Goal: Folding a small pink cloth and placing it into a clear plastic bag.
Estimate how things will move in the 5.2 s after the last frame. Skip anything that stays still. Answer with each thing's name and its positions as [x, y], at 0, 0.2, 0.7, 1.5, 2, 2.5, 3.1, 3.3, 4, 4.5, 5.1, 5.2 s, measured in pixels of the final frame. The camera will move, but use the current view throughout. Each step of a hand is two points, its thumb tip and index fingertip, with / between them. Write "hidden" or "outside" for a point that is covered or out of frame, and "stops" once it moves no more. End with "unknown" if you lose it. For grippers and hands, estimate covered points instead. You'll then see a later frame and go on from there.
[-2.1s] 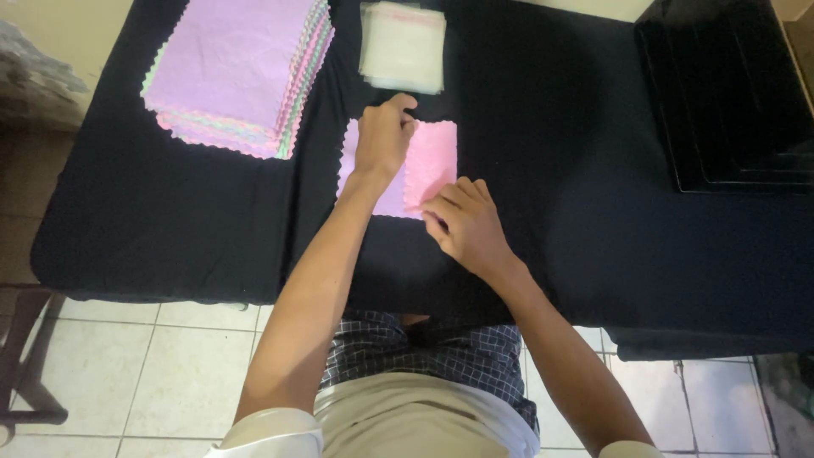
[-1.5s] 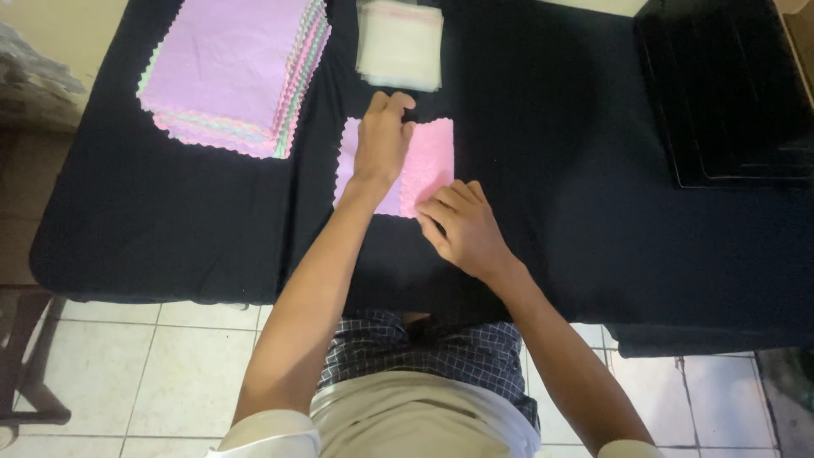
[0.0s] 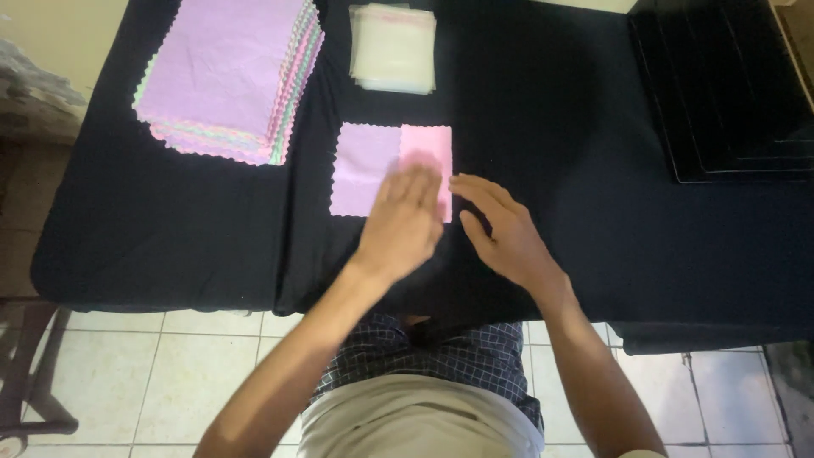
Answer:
left hand: [446, 216]/[441, 175] [460, 258]/[445, 215] [461, 262]/[445, 211] [458, 263]/[445, 210] [448, 225]/[436, 176] [430, 118]/[439, 128] [430, 135]/[440, 136] [430, 135]/[441, 137] [412, 151]/[421, 126] [355, 140]/[347, 124] [357, 133]/[351, 129] [362, 128]/[359, 113]
right hand: [462, 218]/[448, 193] [447, 217]/[424, 185] [444, 188]/[420, 166] [430, 149]/[412, 127] [432, 178]/[410, 144] [426, 198]/[416, 186] [432, 254]/[402, 225] [432, 268]/[404, 233] [403, 272]/[387, 247] [344, 221]/[348, 211] [353, 209]/[353, 208] [360, 207]/[357, 207]

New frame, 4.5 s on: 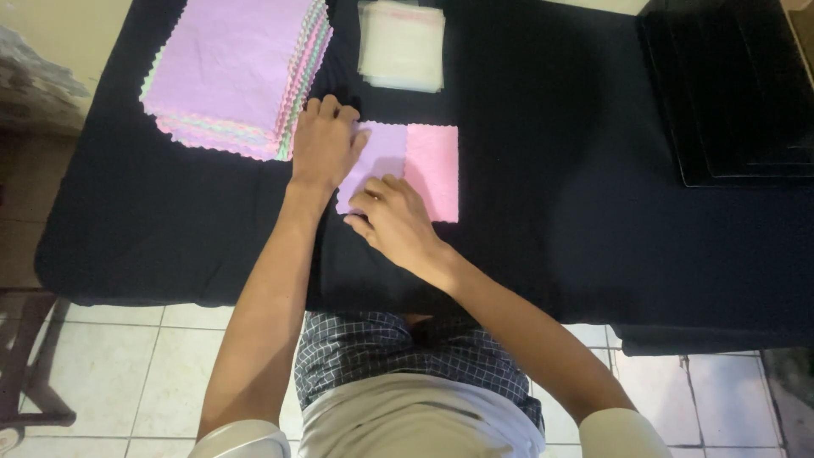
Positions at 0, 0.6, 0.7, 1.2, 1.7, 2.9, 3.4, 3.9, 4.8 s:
small pink and lilac cloth: [401, 169] [402, 170] [404, 170] [423, 166] [431, 172] stops
left hand: [361, 136]/[353, 119] [364, 129]/[358, 124] [369, 124]/[367, 108] [402, 103]/[409, 112] [428, 120]/[436, 117] [443, 118]/[460, 117] [436, 160]/[441, 160] [457, 256]/[455, 206] [466, 268]/[452, 219]
right hand: [349, 218]/[353, 208] [360, 206]/[359, 205] [366, 204]/[364, 203] [404, 204]/[388, 196] [440, 210]/[438, 198] [453, 215]/[444, 213] [482, 206]/[469, 201] [472, 205]/[457, 198] [432, 193]/[402, 174]

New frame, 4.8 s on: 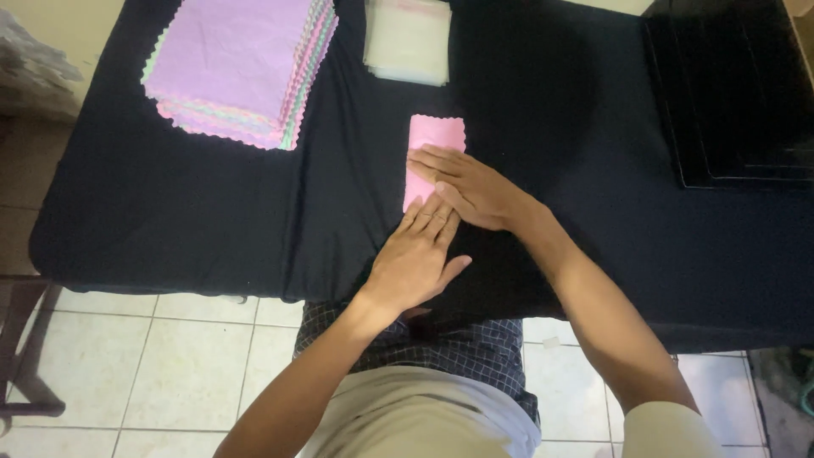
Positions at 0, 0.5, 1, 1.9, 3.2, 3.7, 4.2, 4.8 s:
small pink and lilac cloth: [434, 164] [434, 164] [434, 164] [434, 164] [434, 164] [438, 167] [438, 150] [442, 139]
left hand: [471, 260]/[457, 212] [471, 264]/[461, 209] [471, 265]/[461, 209] [452, 95]/[459, 114] [449, 108]/[454, 125] [445, 126]/[454, 133] [420, 187]/[436, 160] [427, 138]/[419, 141]
right hand: [438, 184]/[408, 165] [433, 161]/[406, 139] [435, 148]/[411, 121] [427, 187]/[412, 157] [441, 248]/[418, 211] [447, 210]/[445, 209] [465, 164]/[459, 149] [464, 151]/[473, 112]

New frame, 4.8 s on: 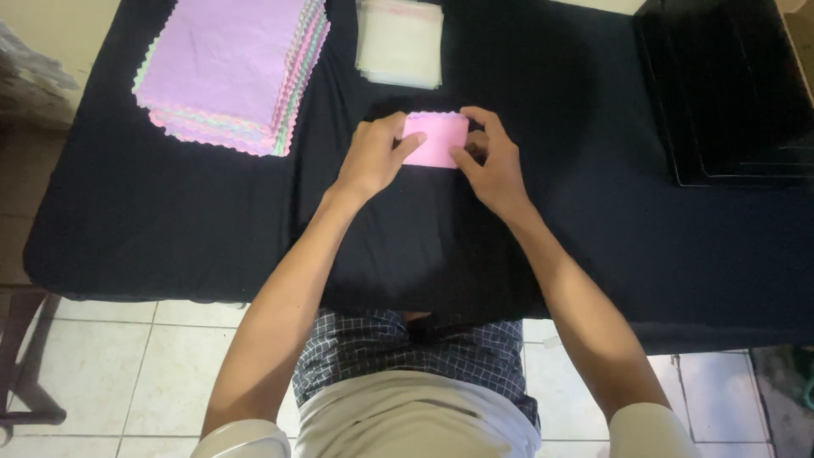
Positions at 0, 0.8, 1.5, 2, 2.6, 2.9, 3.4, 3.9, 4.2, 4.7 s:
left hand: [418, 139]/[410, 142] [411, 123]/[411, 120] [409, 118]/[412, 118] [426, 118]/[429, 108] [460, 160]/[440, 123] [469, 162]/[446, 121] [458, 169]/[440, 126] [444, 171]/[441, 140] [442, 172]/[449, 145] [438, 171]/[441, 143]
right hand: [455, 151]/[463, 113] [456, 143]/[464, 114] [445, 140]/[439, 127] [427, 166]/[421, 133] [446, 167]/[441, 124] [449, 170]/[441, 127] [446, 169]/[443, 125] [458, 140]/[448, 122] [420, 84]/[413, 63] [393, 68]/[390, 64]

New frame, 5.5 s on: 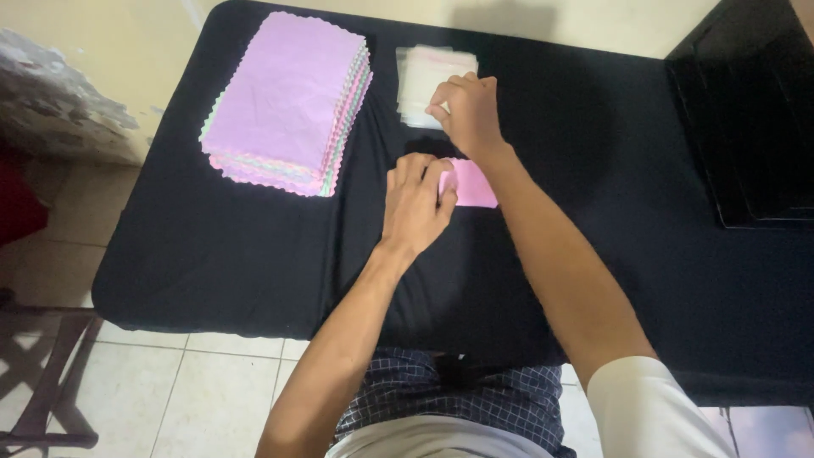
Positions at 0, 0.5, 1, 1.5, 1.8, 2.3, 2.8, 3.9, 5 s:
clear plastic bag: [438, 87] [425, 118] [422, 165] [413, 182] [416, 181] [418, 185] [438, 206] [453, 189] [465, 200]
left hand: [449, 187]/[450, 172] [384, 142]/[433, 145] [396, 137]/[423, 126] [391, 141]/[419, 115] [392, 143]/[423, 116] [398, 151]/[433, 113] [440, 179]/[459, 119] [480, 209]/[492, 133] [507, 209]/[521, 190]
right hand: [428, 109]/[435, 107] [425, 140]/[429, 142] [420, 217]/[422, 212] [436, 219]/[428, 187] [403, 225]/[404, 176] [431, 189]/[425, 164] [426, 174]/[429, 166] [494, 185]/[508, 158] [484, 201]/[490, 154]

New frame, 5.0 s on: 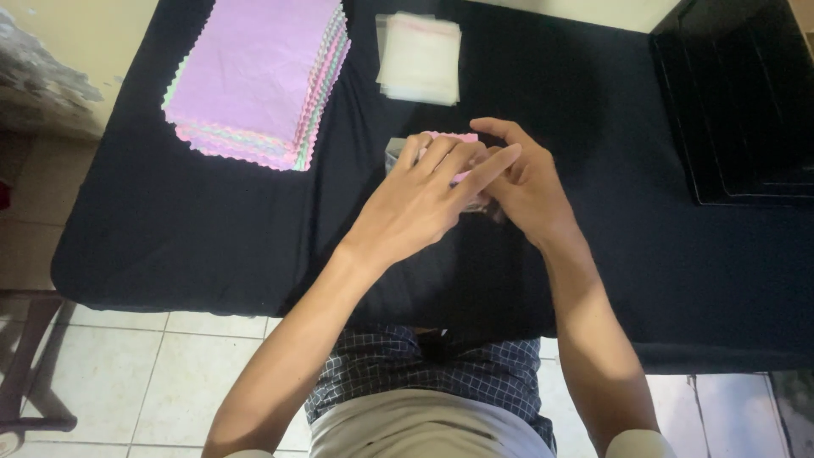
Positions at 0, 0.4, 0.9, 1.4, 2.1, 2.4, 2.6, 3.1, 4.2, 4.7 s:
clear plastic bag: [445, 176] [472, 171] [476, 101] [420, 132] [396, 132] stops
left hand: [488, 184]/[502, 164] [497, 239]/[497, 135] [431, 128]/[431, 56] [411, 98]/[413, 60] [376, 92]/[373, 75] [383, 96]/[376, 74] [382, 96]/[379, 69] [400, 102]/[393, 67] stops
right hand: [465, 177]/[472, 127] [476, 155]/[478, 125] [491, 110]/[498, 80] [440, 147]/[466, 133] [428, 180]/[418, 156] [425, 189]/[418, 146] [418, 193]/[407, 152] [417, 182]/[403, 140] [405, 186]/[396, 140] [401, 191]/[394, 143]

